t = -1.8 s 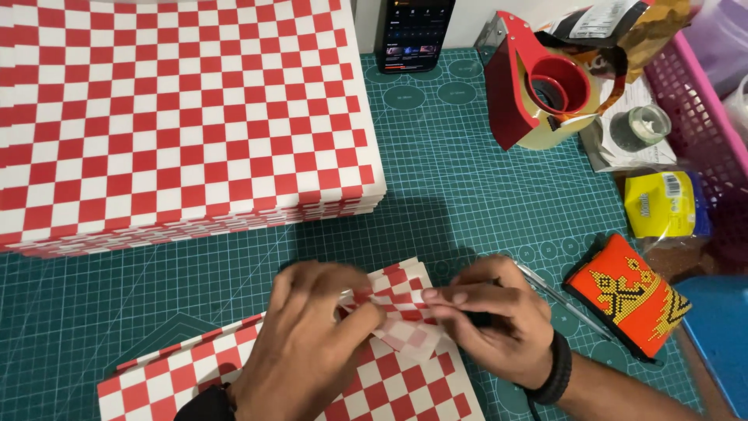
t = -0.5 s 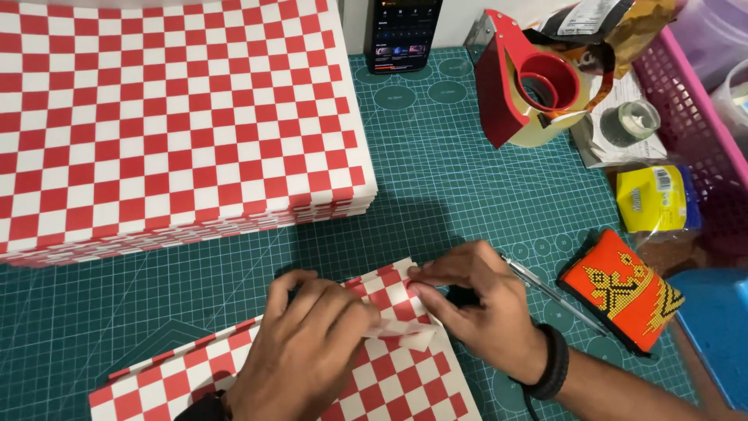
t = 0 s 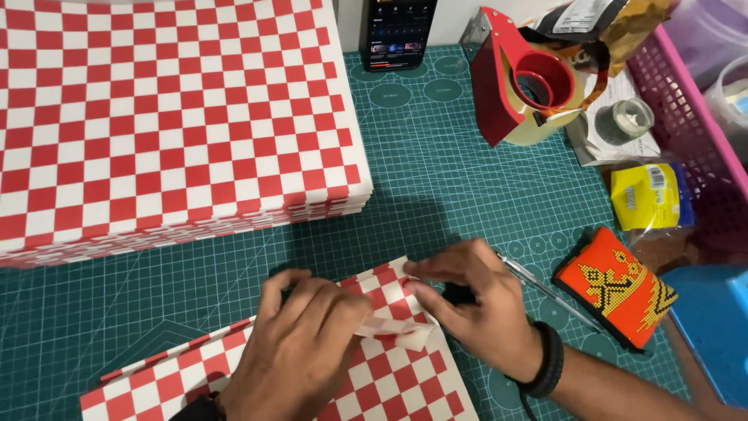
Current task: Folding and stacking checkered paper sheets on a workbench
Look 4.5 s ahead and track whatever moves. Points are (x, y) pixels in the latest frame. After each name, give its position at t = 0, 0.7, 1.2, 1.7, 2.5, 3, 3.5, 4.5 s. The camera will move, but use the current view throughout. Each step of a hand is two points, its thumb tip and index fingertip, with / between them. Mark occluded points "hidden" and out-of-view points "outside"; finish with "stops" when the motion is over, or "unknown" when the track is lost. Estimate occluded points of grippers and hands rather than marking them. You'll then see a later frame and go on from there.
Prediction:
left hand: (346, 311)/(364, 319) (353, 319)/(362, 322) (345, 311)/(364, 324) (349, 312)/(364, 320) (364, 321)/(360, 320) (353, 323)/(363, 326) (367, 334)/(365, 320) (358, 318)/(360, 322)
right hand: (411, 293)/(423, 270) (414, 297)/(431, 279) (411, 293)/(424, 272) (410, 293)/(422, 272) (418, 309)/(437, 296) (415, 289)/(420, 272) (411, 287)/(419, 265) (421, 301)/(440, 287)

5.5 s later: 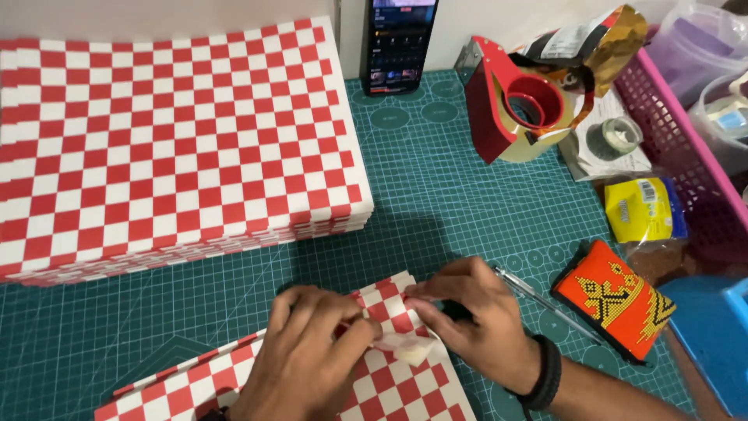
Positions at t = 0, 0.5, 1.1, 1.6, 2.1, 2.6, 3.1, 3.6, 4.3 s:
right hand: (411, 309)/(418, 289) (411, 314)/(418, 292) (410, 308)/(419, 290) (409, 309)/(418, 284) (419, 303)/(428, 289) (419, 305)/(427, 290) (425, 306)/(431, 293) (428, 309)/(444, 299) (420, 301)/(428, 287)

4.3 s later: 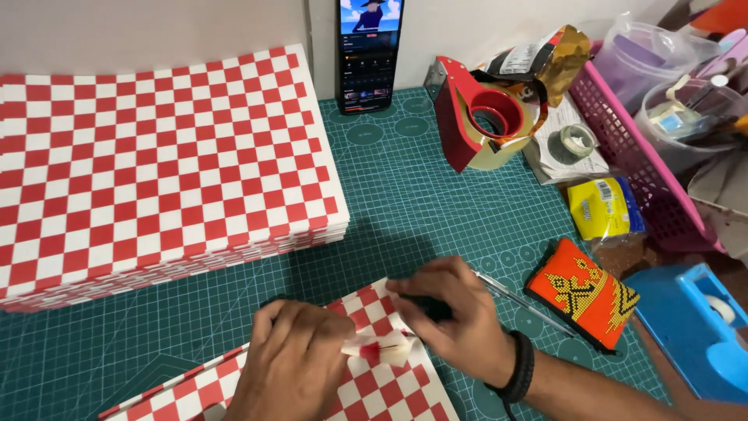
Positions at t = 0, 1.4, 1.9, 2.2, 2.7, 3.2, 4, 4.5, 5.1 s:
right hand: (398, 304)/(405, 290) (392, 308)/(396, 294) (392, 303)/(396, 288) (402, 319)/(416, 306) (393, 304)/(398, 293) (407, 314)/(416, 303) (395, 306)/(399, 289) (400, 311)/(412, 294) (395, 308)/(402, 289)

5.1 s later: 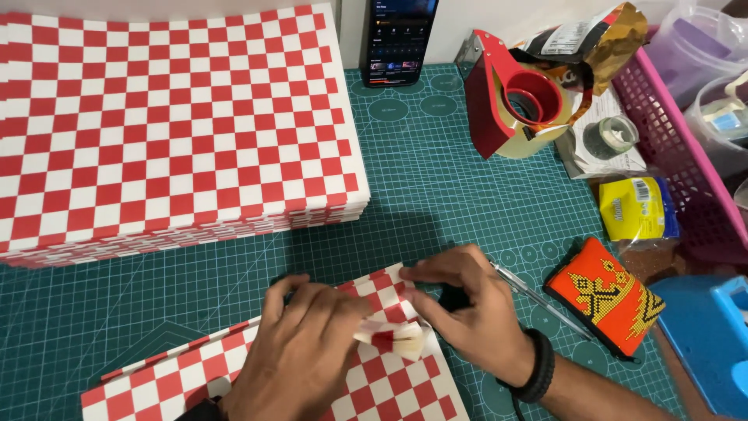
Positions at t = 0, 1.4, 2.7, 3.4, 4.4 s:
thin stack of red-and-white checkered paper sheets: (369, 365) (384, 365) (381, 361) (377, 360) (374, 363)
left hand: (350, 320)/(361, 324) (364, 317)/(367, 319) (352, 316)/(363, 327) (354, 319)/(367, 326) (344, 319)/(370, 325)
right hand: (410, 294)/(420, 275) (417, 301)/(429, 287) (426, 294)/(430, 287) (416, 311)/(418, 303) (408, 293)/(409, 276)

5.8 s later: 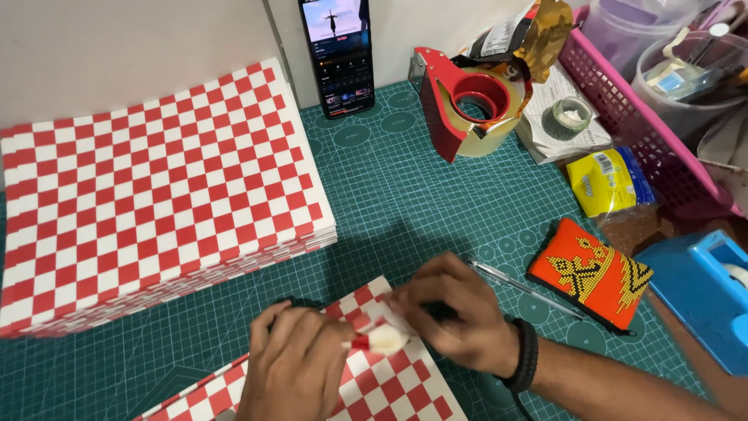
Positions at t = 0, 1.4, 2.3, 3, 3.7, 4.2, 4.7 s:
right hand: (397, 304)/(402, 298) (395, 301)/(402, 292) (392, 301)/(391, 286) (394, 302)/(394, 286) (393, 316)/(403, 305) (394, 295)/(399, 285) (388, 306)/(389, 293)

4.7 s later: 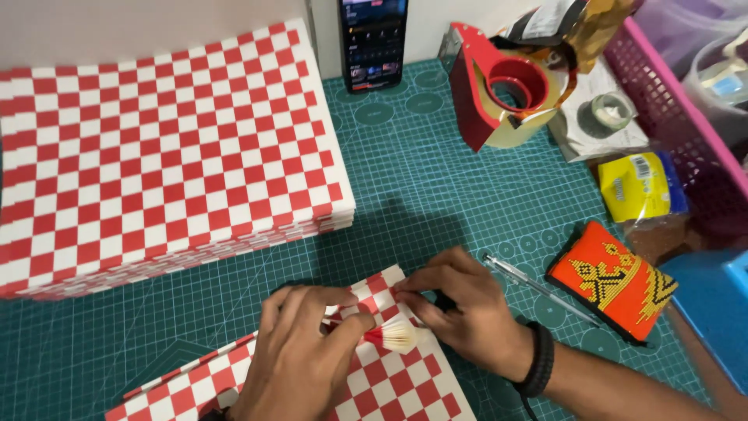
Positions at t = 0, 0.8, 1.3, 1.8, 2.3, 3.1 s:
right hand: (403, 297)/(406, 285) (402, 292)/(409, 281) (406, 295)/(407, 284) (411, 317)/(416, 309) (429, 342)/(435, 346) (409, 307)/(416, 308)

